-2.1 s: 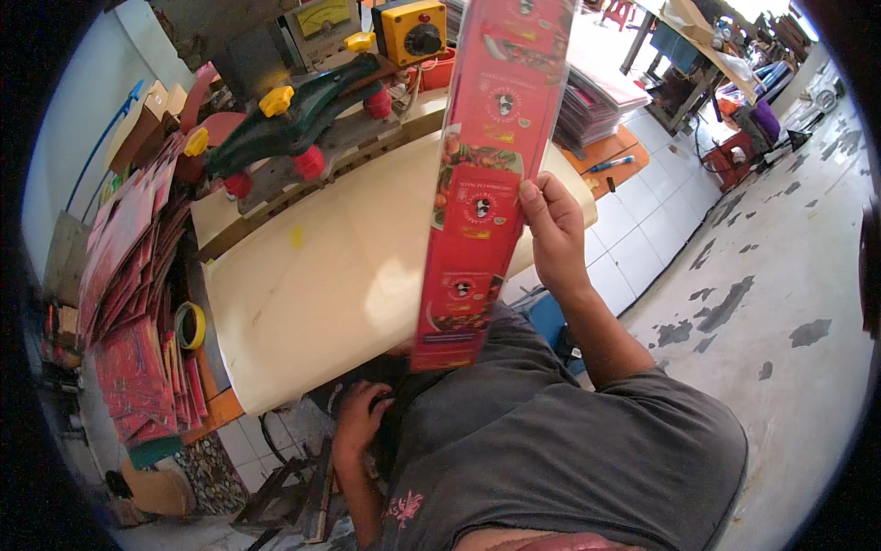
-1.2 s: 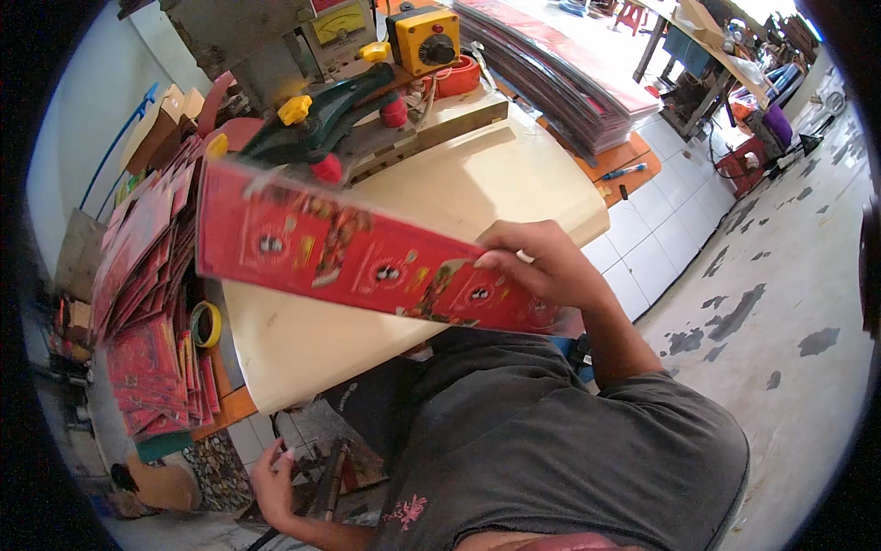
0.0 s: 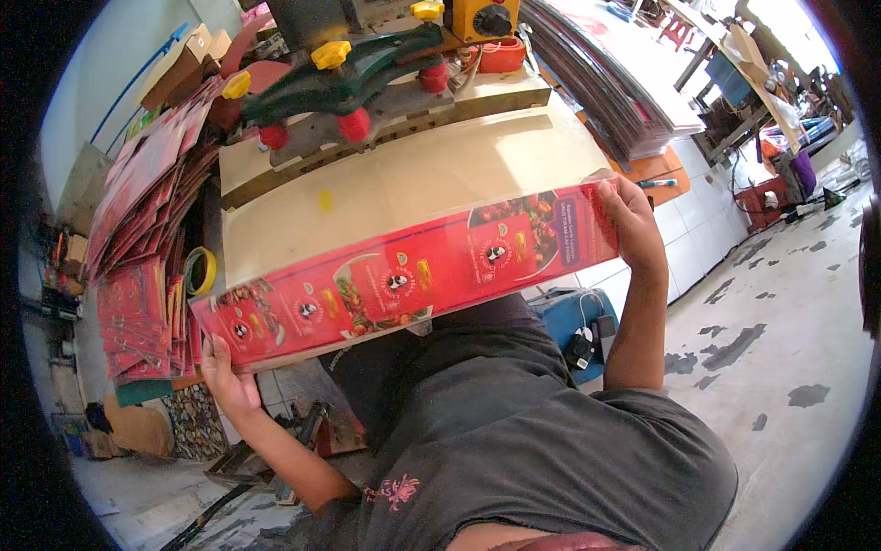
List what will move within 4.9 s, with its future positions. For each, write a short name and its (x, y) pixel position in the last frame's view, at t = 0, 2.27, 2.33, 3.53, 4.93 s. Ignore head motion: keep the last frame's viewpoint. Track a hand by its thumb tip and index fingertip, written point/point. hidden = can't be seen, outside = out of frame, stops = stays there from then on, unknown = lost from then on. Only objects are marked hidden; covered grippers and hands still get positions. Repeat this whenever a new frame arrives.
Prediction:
long red printed card in clear plastic sleeve: (406, 278) (399, 235) (399, 234) (387, 175) (386, 175)
left hand: (216, 340)/(216, 321) (204, 289)/(212, 284) (204, 288)/(213, 283) (242, 230)/(238, 227) (247, 231)/(246, 225)
right hand: (599, 180)/(584, 186) (594, 160)/(591, 163) (593, 160)/(590, 163) (535, 132)/(532, 125) (544, 127)/(545, 122)

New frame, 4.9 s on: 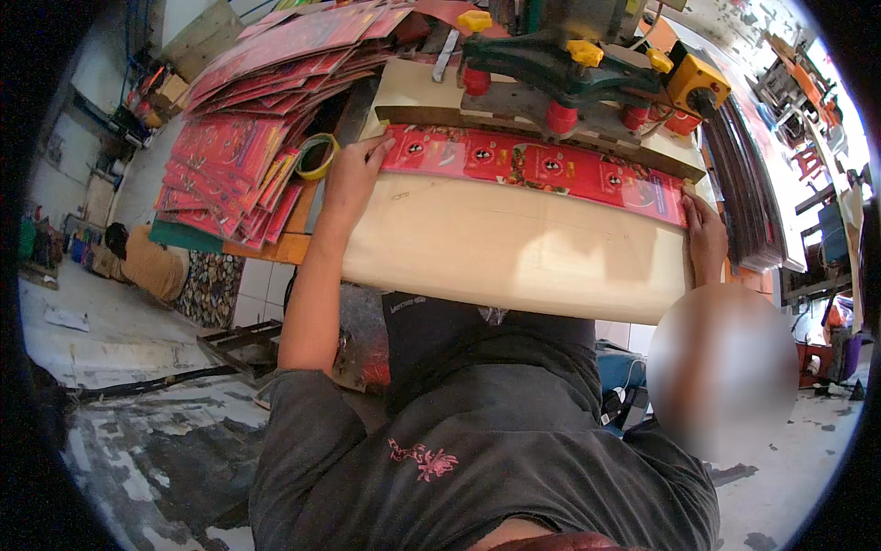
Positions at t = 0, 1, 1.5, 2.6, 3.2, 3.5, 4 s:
left hand: (390, 143)/(389, 137) (388, 139)/(381, 136) (385, 145)/(378, 140) (386, 161)/(385, 150) stops
right hand: (689, 199)/(689, 194) (684, 198)/(683, 193) (685, 204)/(683, 198) (690, 222)/(689, 209) stops

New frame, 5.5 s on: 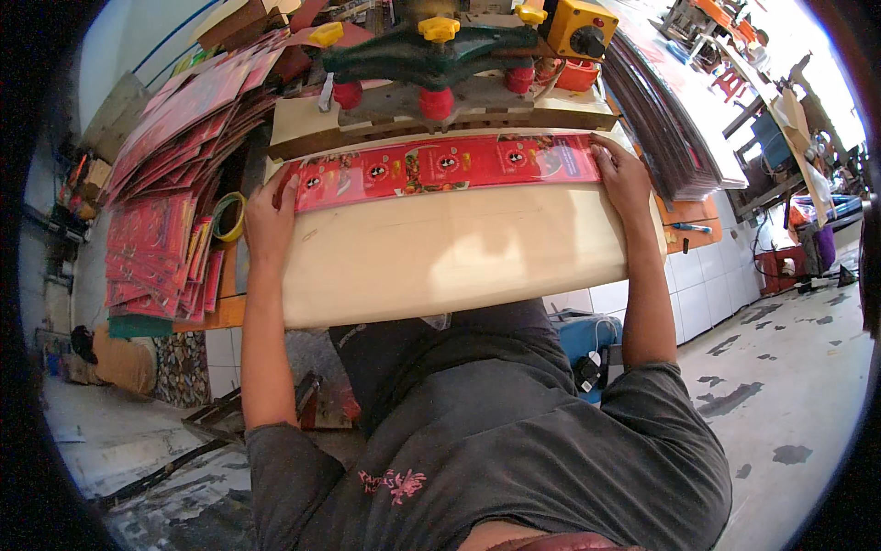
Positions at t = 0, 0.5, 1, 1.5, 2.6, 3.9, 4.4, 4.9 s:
long red printed card in clear plastic sleeve: (446, 164) (446, 165) (442, 172) (440, 169) (438, 173) (392, 192) (398, 185) (402, 181)
left hand: (293, 179)/(286, 166) (293, 181)/(285, 174) (269, 180)/(268, 184) (262, 178)/(258, 203) (243, 187)/(251, 202) (268, 186)/(271, 192) stops
right hand: (596, 148)/(596, 142) (599, 147)/(597, 136) (603, 148)/(610, 128) (606, 147)/(618, 123) (617, 141)/(625, 135) (278, 179)/(269, 165) (280, 169)/(271, 158) (265, 171)/(258, 161)

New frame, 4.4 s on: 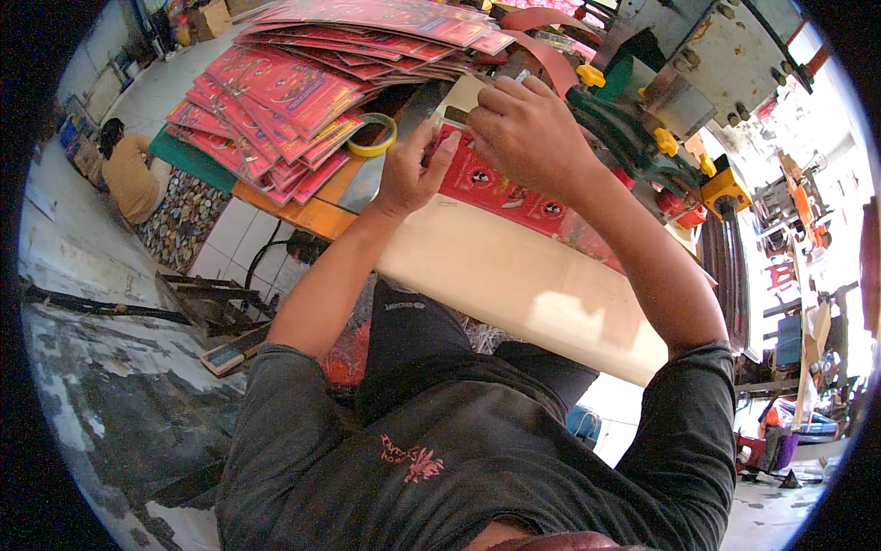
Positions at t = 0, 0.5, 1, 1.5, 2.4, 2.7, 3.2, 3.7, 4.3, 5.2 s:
long red printed card in clear plastic sleeve: (562, 220) (564, 219) (551, 223) (579, 204) (563, 201) (573, 227) (589, 235) (572, 235) (568, 240) (544, 235)
thin clear plastic trim strip: hidden hidden hidden hidden (570, 184) (598, 225) (627, 274) (627, 263) (633, 258) (728, 320)
left hand: (455, 137)/(445, 143) (454, 139)/(441, 142) (454, 139)/(437, 146) (455, 135)/(439, 144) (434, 125)/(416, 139) (430, 117)/(415, 129) (420, 122)/(411, 137) (421, 125)/(413, 139) (410, 124)/(407, 134) (381, 112)/(378, 125)
right hand: (480, 136)/(479, 122) (463, 128)/(463, 114) (458, 131)/(466, 119) (458, 129)/(466, 118) (604, 208)/(600, 207) (705, 309)/(704, 303) (695, 289)/(701, 281) (641, 248)/(649, 238) (656, 241)/(655, 247) (766, 329)/(759, 324)

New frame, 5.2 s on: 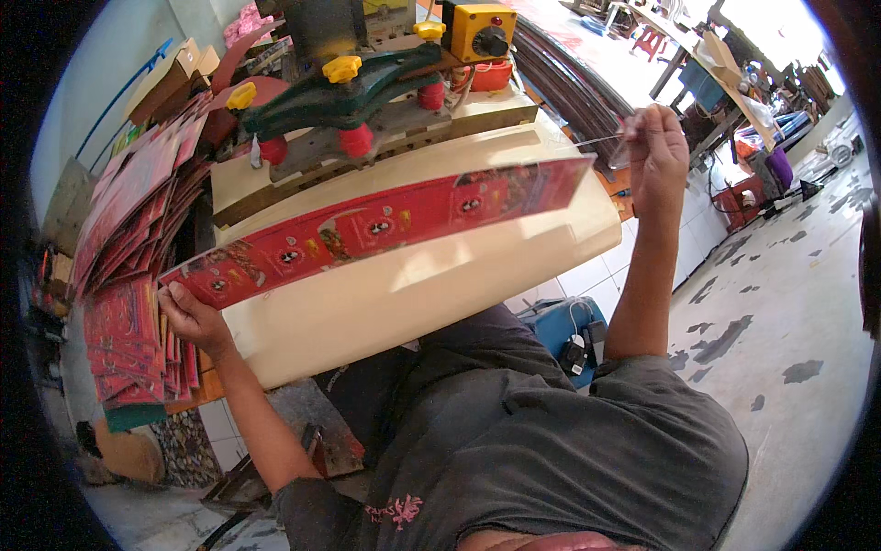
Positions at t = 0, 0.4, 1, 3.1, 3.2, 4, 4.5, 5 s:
long red printed card in clear plastic sleeve: (372, 227) (373, 224) (376, 225) (383, 215) stops
thin clear plastic trim strip: (606, 138) (629, 157) hidden hidden hidden hidden hidden hidden
left hand: (172, 284)/(184, 288) (173, 280)/(183, 284) (172, 283)/(185, 286) (209, 250)/(210, 260) stops
right hand: (657, 112)/(645, 113) (653, 136)/(648, 140) (548, 182)/(559, 189) (394, 377)/(388, 367) (395, 373)/(393, 366) (373, 387)/(352, 367) (376, 392)/(367, 387) (387, 403)/(393, 394)

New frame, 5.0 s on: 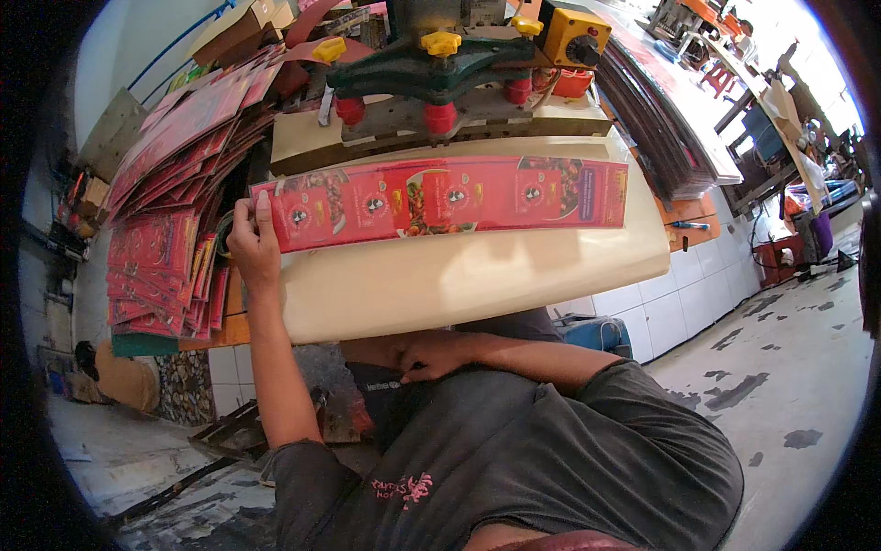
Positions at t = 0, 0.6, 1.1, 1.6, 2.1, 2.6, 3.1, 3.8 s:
long red printed card in clear plastic sleeve: (447, 196) (447, 195) (445, 195) (449, 195) (449, 196) (447, 200) (408, 232) (196, 213)
left hand: (261, 196)/(263, 210) (261, 196)/(261, 211) (260, 197)/(260, 214) (260, 197)/(260, 208) (250, 202)/(254, 206) (248, 204)/(249, 207) (178, 292)/(217, 241) (161, 259)/(145, 237)
right hand: (407, 381)/(414, 374) (414, 388)/(408, 379) (412, 385)/(410, 376) (396, 350)/(393, 334) (452, 407)/(426, 392) (644, 206)/(639, 197) (657, 235)/(658, 213) (488, 258)/(474, 251)

